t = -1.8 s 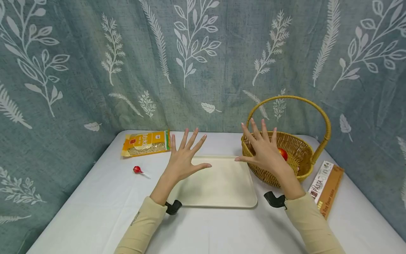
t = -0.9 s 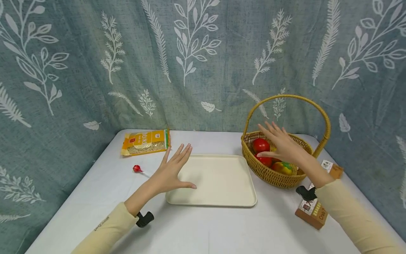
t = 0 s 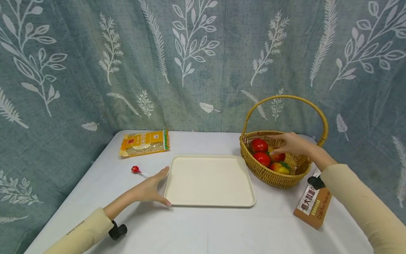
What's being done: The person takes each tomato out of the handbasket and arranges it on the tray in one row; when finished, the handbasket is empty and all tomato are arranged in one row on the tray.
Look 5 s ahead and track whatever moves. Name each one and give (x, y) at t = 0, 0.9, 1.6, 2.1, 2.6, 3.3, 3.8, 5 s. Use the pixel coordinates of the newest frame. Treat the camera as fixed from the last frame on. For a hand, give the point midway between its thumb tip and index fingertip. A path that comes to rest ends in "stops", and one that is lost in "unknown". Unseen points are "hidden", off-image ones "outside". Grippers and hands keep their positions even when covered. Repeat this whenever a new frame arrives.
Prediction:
red and yellow tomato: (277, 155) (276, 154) (277, 152) (276, 146) (275, 140) (257, 140) (238, 138) (192, 149)
right hand: (270, 145) (274, 150) (276, 147) (278, 142) (280, 138) (265, 139) (247, 137) (201, 147)

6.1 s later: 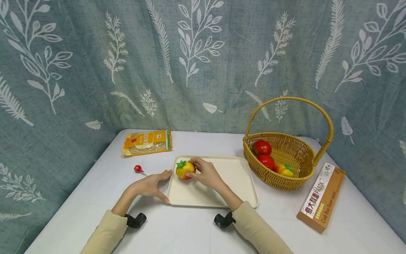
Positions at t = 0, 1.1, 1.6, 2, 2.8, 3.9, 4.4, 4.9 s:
right hand: (193, 167) (194, 168) (194, 168) (196, 164) (213, 153) (248, 150) (260, 151) (264, 157)

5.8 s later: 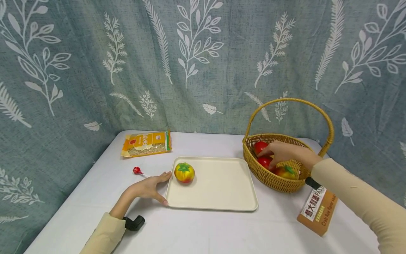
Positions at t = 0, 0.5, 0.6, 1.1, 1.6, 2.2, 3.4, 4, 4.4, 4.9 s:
red and yellow tomato: (266, 163) (265, 160) (265, 160) (265, 153) (264, 148) (257, 150) (222, 158) (211, 166) (208, 170) (211, 173)
right hand: (265, 162) (265, 157) (265, 156) (268, 148) (269, 143) (263, 146) (232, 156) (219, 162) (215, 165) (220, 169)

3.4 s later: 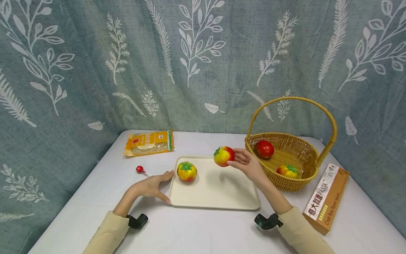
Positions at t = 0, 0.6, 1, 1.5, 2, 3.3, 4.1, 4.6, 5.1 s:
red and yellow tomato: (224, 157) (213, 165) (210, 169) (214, 172) (219, 174) (212, 174) (208, 173) stops
right hand: (234, 155) (221, 161) (217, 164) (222, 169) (226, 172) (218, 171) (214, 170) (216, 170) (222, 170)

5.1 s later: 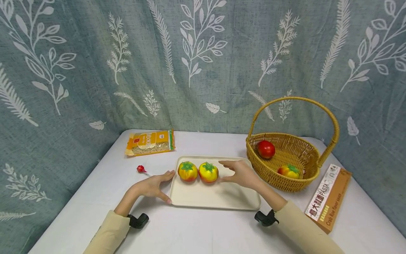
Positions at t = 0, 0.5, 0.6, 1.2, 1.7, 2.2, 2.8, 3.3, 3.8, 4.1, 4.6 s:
right hand: (223, 170) (236, 166) (240, 165) (257, 157) (267, 147) (273, 140) (272, 136) (266, 136) (264, 144) stops

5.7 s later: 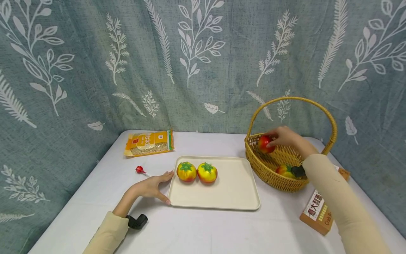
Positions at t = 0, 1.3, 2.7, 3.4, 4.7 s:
red and yellow tomato: (267, 144) (271, 137) (249, 152) (234, 165) (227, 177)
right hand: (267, 140) (277, 134) (258, 149) (243, 162) (239, 171)

